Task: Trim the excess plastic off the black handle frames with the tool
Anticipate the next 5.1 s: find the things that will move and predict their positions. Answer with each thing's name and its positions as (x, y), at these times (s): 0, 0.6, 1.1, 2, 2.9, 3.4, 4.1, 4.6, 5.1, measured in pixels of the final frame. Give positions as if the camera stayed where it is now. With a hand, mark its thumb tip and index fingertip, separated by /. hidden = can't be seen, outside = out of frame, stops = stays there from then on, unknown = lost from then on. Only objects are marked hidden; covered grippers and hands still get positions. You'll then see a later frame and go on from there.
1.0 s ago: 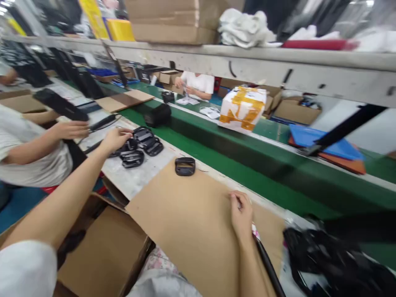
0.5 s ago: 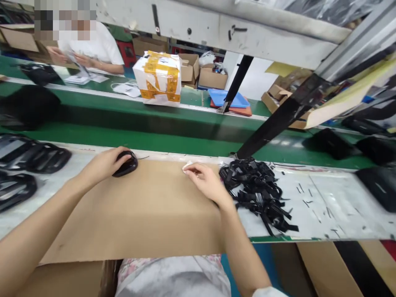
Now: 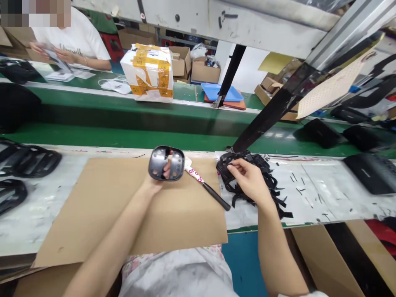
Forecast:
black plastic handle frame: (166, 163) (172, 164) (178, 167) (180, 170) (186, 173) (200, 166) (185, 167) (169, 163) (180, 167)
hammer with white-wrapped head: (205, 185) (205, 185) (205, 185) (205, 185) (205, 185) (205, 185) (205, 185) (196, 180) (197, 189)
right hand: (226, 166)/(226, 168) (182, 178)/(174, 176) (182, 181)/(174, 180) (180, 184)/(174, 185) (189, 169)/(184, 158) (210, 158)/(201, 148) (182, 169)/(184, 152) (202, 187)/(201, 184) (200, 191)/(201, 200)

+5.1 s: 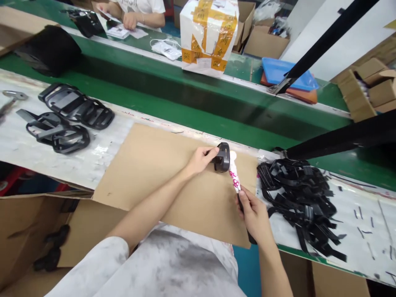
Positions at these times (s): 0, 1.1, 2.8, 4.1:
black plastic handle frame: (222, 157) (213, 161) (226, 157) (218, 162)
hammer with white-wrapped head: (238, 188) hidden (249, 187) (248, 202)
left hand: (220, 147)/(209, 160) (204, 134)/(196, 153) (223, 148)/(213, 160) (209, 150)/(214, 145)

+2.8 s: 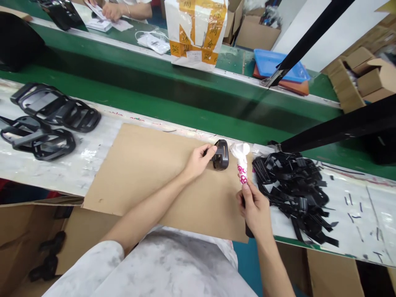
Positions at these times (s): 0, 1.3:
black plastic handle frame: (220, 154) (212, 159)
hammer with white-wrapped head: (244, 183) (244, 198)
left hand: (217, 146)/(208, 157) (202, 148)/(207, 142)
right hand: (240, 184)/(232, 183) (214, 155)/(214, 147)

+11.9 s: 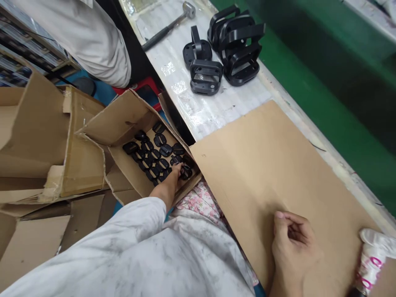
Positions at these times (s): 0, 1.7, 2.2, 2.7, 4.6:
right hand: (278, 211)/(279, 216) outside unknown

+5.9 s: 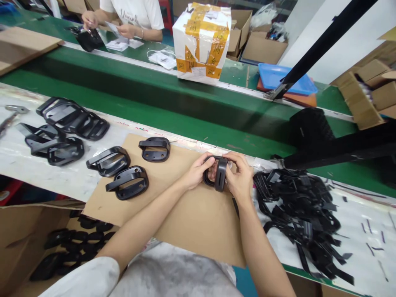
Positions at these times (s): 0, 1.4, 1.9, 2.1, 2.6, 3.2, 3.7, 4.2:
black plastic handle frame: (218, 172) (210, 182) (220, 205) (225, 199) (222, 191) (218, 204) (215, 201) (208, 217)
black plastic strip: (221, 174) (211, 183) (220, 207) (224, 200) (221, 192) (217, 206) (218, 203) (208, 219)
left hand: (217, 157)/(214, 160) (200, 167)/(206, 175) (209, 202)/(211, 204) (210, 205)/(209, 203) (205, 198)/(204, 195) (204, 209)/(204, 204) (201, 208)/(200, 203) (201, 191)/(208, 199)
right hand: (225, 161)/(223, 157) (221, 167)/(218, 165) (232, 190)/(225, 182) (238, 184)/(232, 178) (235, 178)/(230, 172) (230, 188)/(227, 183) (226, 182)/(222, 178) (217, 196)/(214, 191)

